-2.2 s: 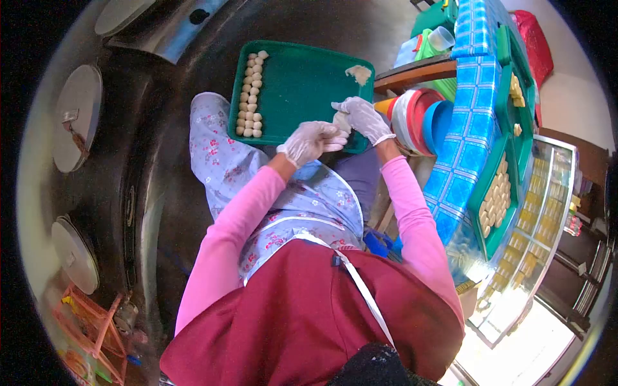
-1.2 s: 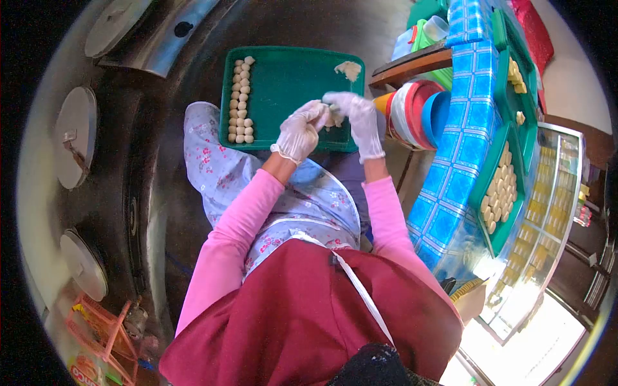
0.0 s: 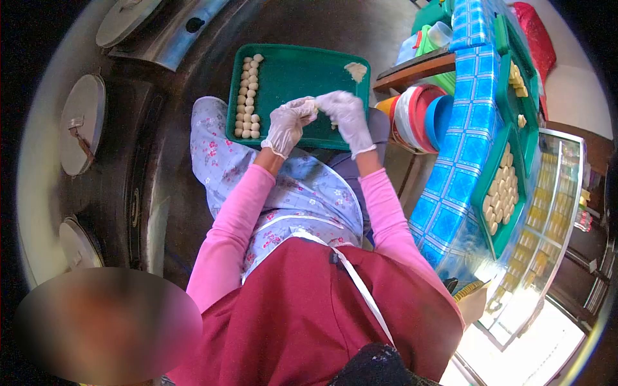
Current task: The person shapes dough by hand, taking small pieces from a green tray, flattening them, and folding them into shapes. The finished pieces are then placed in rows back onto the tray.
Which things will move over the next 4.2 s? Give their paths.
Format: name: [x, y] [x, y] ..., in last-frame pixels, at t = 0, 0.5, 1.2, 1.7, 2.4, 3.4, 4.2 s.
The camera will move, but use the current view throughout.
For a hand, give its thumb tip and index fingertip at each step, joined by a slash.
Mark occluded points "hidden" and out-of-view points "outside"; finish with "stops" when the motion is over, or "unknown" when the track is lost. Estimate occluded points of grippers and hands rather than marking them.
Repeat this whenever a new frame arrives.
large lump of pale dough: [334, 123] [338, 113] [342, 104] stops
small dough ball: [315, 104] [313, 99] [318, 104] [320, 106] [346, 109] [344, 108] hidden
left hand: [308, 102]/[311, 98] [311, 97]/[311, 90] [318, 109]/[311, 97] [316, 105]/[317, 99] [346, 108]/[350, 106] [342, 109]/[346, 105] [333, 116]/[338, 106]
right hand: [323, 105]/[321, 103] [330, 96]/[328, 91] [326, 103]/[327, 97] [359, 94]/[357, 90] [358, 104]/[356, 102] [354, 105]/[351, 103] [342, 113]/[338, 111]

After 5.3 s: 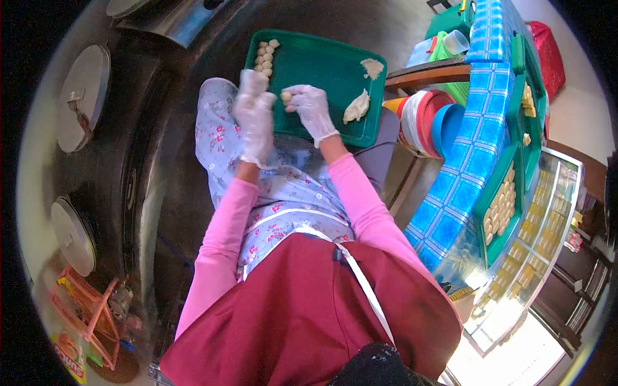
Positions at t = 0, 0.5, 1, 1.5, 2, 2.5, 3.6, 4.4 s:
small dough ball: [286, 96] [268, 99] stops
left hand: [270, 95]/[257, 77] [244, 90]/[240, 76] [365, 109]/[371, 107] [365, 117]/[369, 114] [327, 97]/[329, 91] [321, 91]/[322, 86] [333, 97]/[336, 94] [331, 95]/[333, 92]
right hand: [293, 99]/[286, 93] [336, 84]/[328, 75] [366, 107]/[369, 106] [383, 106]/[380, 97] [367, 79]/[366, 78] [368, 73]/[369, 72] [344, 101]/[342, 96] [348, 101]/[348, 97]

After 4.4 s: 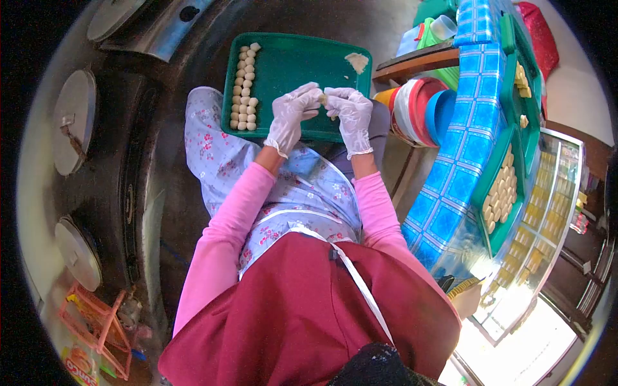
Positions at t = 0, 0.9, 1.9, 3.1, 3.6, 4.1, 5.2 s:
large lump of pale dough: [340, 106] [340, 106] [340, 106] [340, 106] [341, 106] [342, 106] [318, 83]
small dough ball: [323, 98] [338, 107] hidden [252, 102] [252, 93] stops
left hand: [312, 93]/[315, 89] [338, 100]/[342, 96] [327, 103]/[334, 97] [204, 100]/[190, 87] [221, 98]/[218, 85] [330, 122]/[336, 123] [331, 85]/[339, 93]
right hand: [330, 97]/[330, 93] [346, 109]/[348, 109] [339, 112]/[339, 109] [264, 92]/[259, 88] [315, 82]/[312, 73] [347, 95]/[347, 90] [350, 98]/[348, 93]

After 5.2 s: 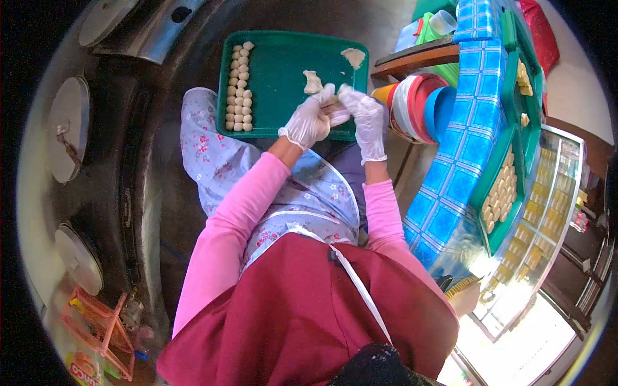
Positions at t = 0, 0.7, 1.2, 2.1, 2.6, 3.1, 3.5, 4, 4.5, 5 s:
small dough ball: hidden [319, 95] [310, 89] [301, 93] [320, 90] [317, 102] [314, 103] [311, 104] [279, 91] [251, 82]
left hand: [327, 84]/[336, 92] [309, 92]/[313, 86] [304, 90]/[305, 82] [300, 91]/[301, 85] [322, 85]/[322, 80] [318, 101]/[322, 95] [309, 104]/[312, 96] [306, 102]/[306, 95] [300, 104]/[299, 95] [206, 105]/[202, 95]
right hand: [346, 98]/[344, 92] [355, 55]/[357, 55] [338, 76]/[336, 77] [316, 89]/[321, 85] [335, 96]/[340, 100] [324, 97]/[324, 97] [322, 108]/[323, 102] [321, 106]/[320, 100] [302, 103]/[299, 98] [254, 79]/[252, 79]

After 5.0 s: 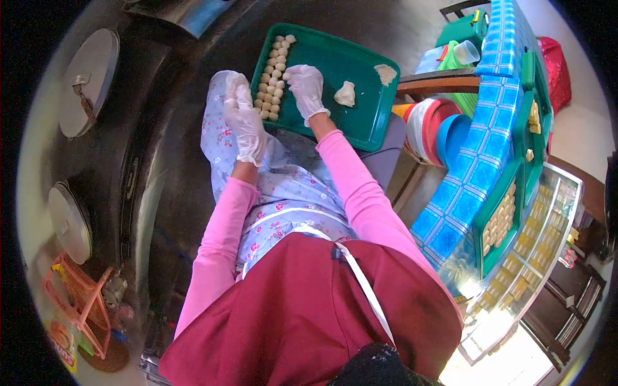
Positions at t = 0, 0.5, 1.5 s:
left hand: [244, 87]/[240, 77] [326, 110]/[332, 107] [350, 99]/[353, 95]
right hand: [289, 74]/[287, 73] [345, 93]/[342, 84] [364, 110]/[360, 104]

